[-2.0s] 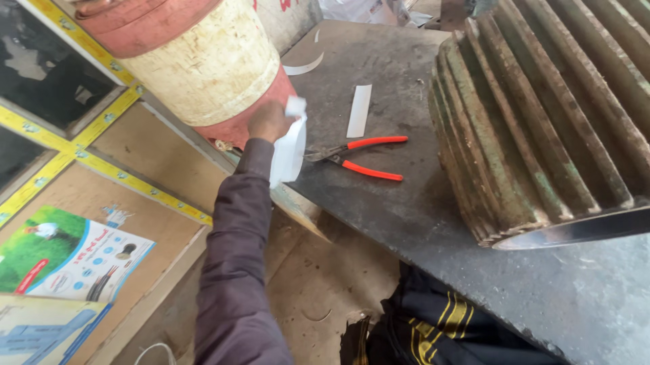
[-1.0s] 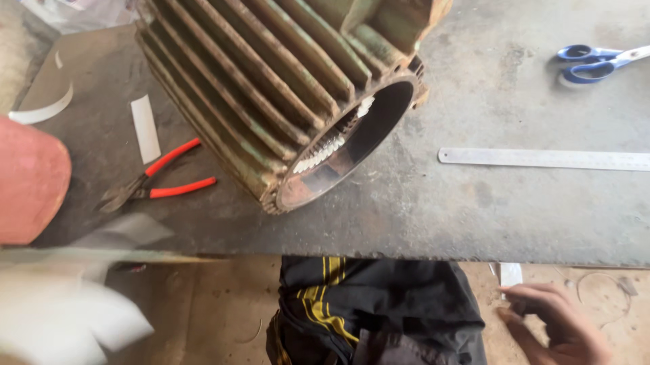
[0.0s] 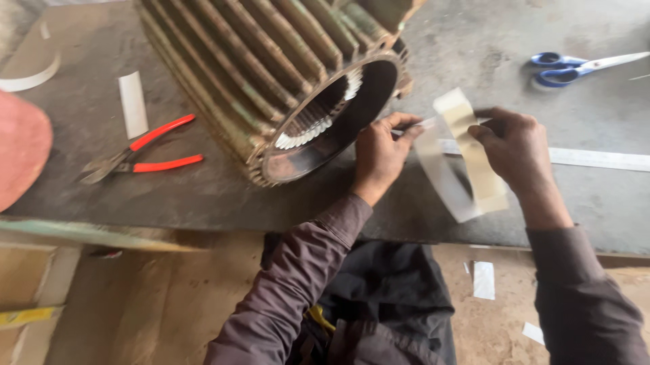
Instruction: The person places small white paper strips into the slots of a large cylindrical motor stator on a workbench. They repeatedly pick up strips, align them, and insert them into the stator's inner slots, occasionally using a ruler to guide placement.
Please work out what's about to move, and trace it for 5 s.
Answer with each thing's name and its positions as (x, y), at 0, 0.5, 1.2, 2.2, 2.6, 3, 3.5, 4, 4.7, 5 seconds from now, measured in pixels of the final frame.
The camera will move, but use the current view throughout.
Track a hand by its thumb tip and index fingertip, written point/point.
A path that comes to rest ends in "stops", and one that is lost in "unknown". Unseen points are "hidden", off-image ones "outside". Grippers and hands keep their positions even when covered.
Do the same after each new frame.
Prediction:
white paper strip: (442, 174) (432, 176) (426, 165) (315, 309) (406, 206) (386, 226) (232, 330) (231, 333) (329, 283) (356, 284)
white paper strip: (473, 150) (475, 130) stops
left hand: (431, 115)/(427, 108) (432, 118)/(441, 105) (424, 113)/(426, 107) (225, 313)/(226, 288) (397, 149)/(408, 142) (390, 190)/(385, 177) (201, 294)/(208, 282) (130, 294)/(146, 281) (143, 219)/(163, 209) (143, 294)/(216, 253)
right hand: (473, 125)/(477, 109) (455, 137)/(466, 103) (444, 126)/(449, 113) (321, 253)/(302, 236) (429, 163)/(432, 150) (409, 184)/(413, 171) (249, 264)/(246, 251) (234, 271)/(231, 258) (334, 247)/(334, 240) (364, 246)/(366, 241)

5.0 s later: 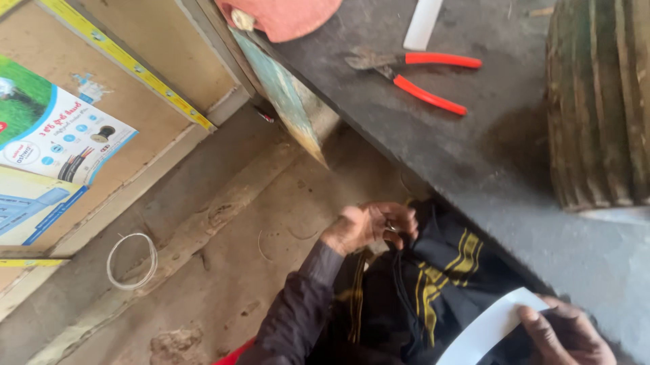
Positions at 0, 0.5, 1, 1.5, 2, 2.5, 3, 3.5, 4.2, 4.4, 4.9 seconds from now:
white paper strip: (485, 330) (487, 339) outside outside outside outside outside outside outside outside outside
left hand: (358, 201)/(418, 210) (390, 141)/(400, 136) (649, 327)/outside outside outside outside outside outside outside outside outside
right hand: (527, 309)/(532, 306) (529, 322)/(532, 318) outside outside outside outside outside outside outside stops

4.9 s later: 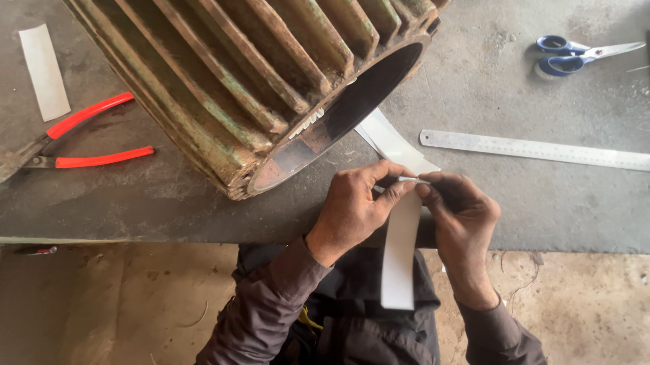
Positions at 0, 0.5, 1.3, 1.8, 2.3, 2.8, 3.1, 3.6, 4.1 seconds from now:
white paper strip: (400, 244) (397, 239) (406, 243) (402, 239) (401, 227) (376, 250) (396, 246) (383, 192) (367, 240)
left hand: (413, 185)/(411, 174) (410, 182)/(408, 175) (408, 187)/(416, 178) (409, 185)/(410, 177) (406, 215)/(405, 186) (357, 219)/(352, 212) (406, 231)/(384, 230) (387, 210)/(382, 200) (360, 251)/(360, 238)
right hand: (422, 187)/(425, 177) (420, 191)/(423, 178) (436, 188)/(434, 180) (427, 189)/(424, 178) (448, 191)/(440, 186) (430, 282)/(434, 237) (416, 224)/(412, 217) (413, 201)/(409, 204) (420, 123)/(412, 96)

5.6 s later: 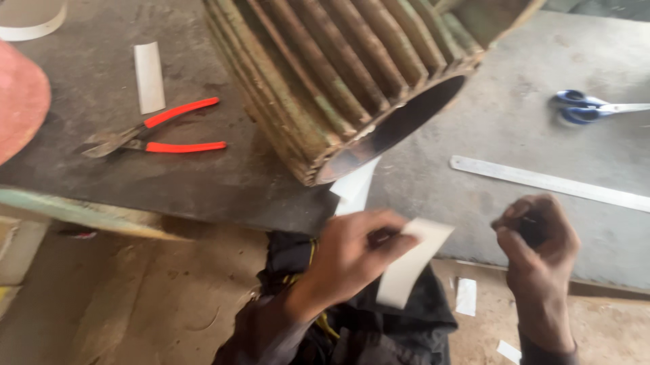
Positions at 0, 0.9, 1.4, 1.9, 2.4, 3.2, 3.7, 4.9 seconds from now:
white paper strip: (411, 262) (458, 212) (451, 210) (471, 214) (468, 212) (451, 220) (450, 225) (459, 222)
left hand: (410, 238)/(406, 236) (483, 176)/(473, 171) (482, 176)/(469, 170) (481, 176)/(471, 174) (480, 174)/(471, 174) (481, 176)/(473, 168) (476, 177)/(475, 168) (476, 171)/(475, 170)
right hand: (494, 221)/(508, 218) (488, 184)/(488, 185) (487, 183)/(484, 178) (488, 181)/(485, 177) (487, 181)/(485, 180) (483, 187)/(483, 178) (482, 190)/(479, 175) (489, 188)/(490, 180)

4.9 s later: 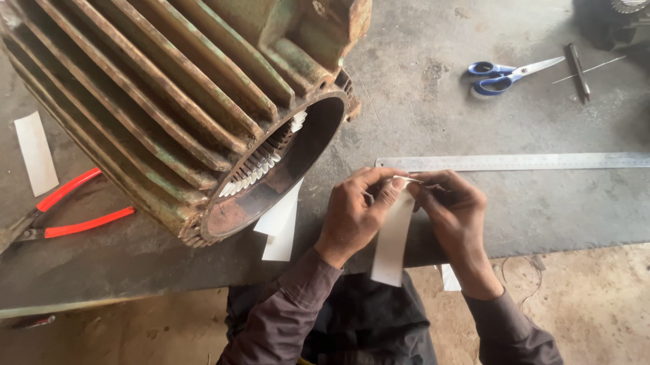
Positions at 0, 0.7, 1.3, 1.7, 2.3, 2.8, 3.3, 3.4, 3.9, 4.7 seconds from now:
white paper strip: (393, 231) (394, 234) (403, 240) (402, 245) (399, 245) stops
left hand: (394, 178)/(397, 174) (404, 185)/(398, 181) (403, 190)/(402, 181) (402, 188)/(400, 181) (401, 188)/(398, 184) (399, 185)/(395, 183) (402, 187)/(399, 184) (402, 187)/(400, 185) (399, 186)/(399, 185) (395, 188)/(402, 187)

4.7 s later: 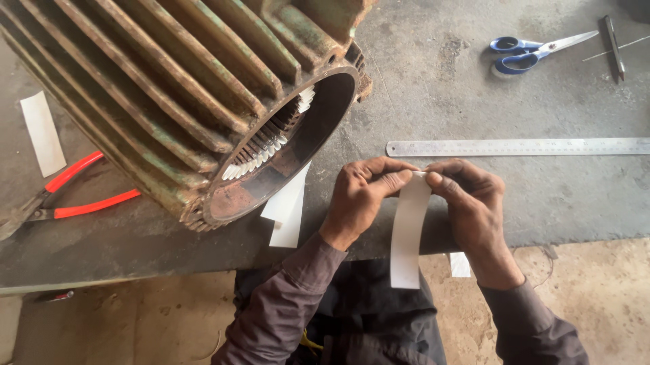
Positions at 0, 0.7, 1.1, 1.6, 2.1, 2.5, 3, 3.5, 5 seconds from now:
white paper strip: (407, 230) (131, 210) (165, 185) stops
white paper strip: (285, 197) (280, 208) (355, 171) (339, 290) (338, 215) (336, 250) (344, 248) (354, 254) (347, 245)
left hand: (408, 173)/(416, 171) (30, 192)/(40, 184) (26, 213)/(14, 192) (324, 256)/(307, 213) (317, 179)/(320, 155) (333, 207)/(335, 184) (337, 187)/(338, 179) (344, 197)/(346, 186) (335, 191)/(336, 179)
right hand: (434, 180)/(430, 174) (293, 257)/(281, 243) (397, 191)/(397, 194) (375, 338)/(383, 334) (448, 187)/(438, 165) (360, 215)/(366, 187) (357, 193)/(357, 182) (361, 194)/(359, 187) (354, 197)/(356, 183)

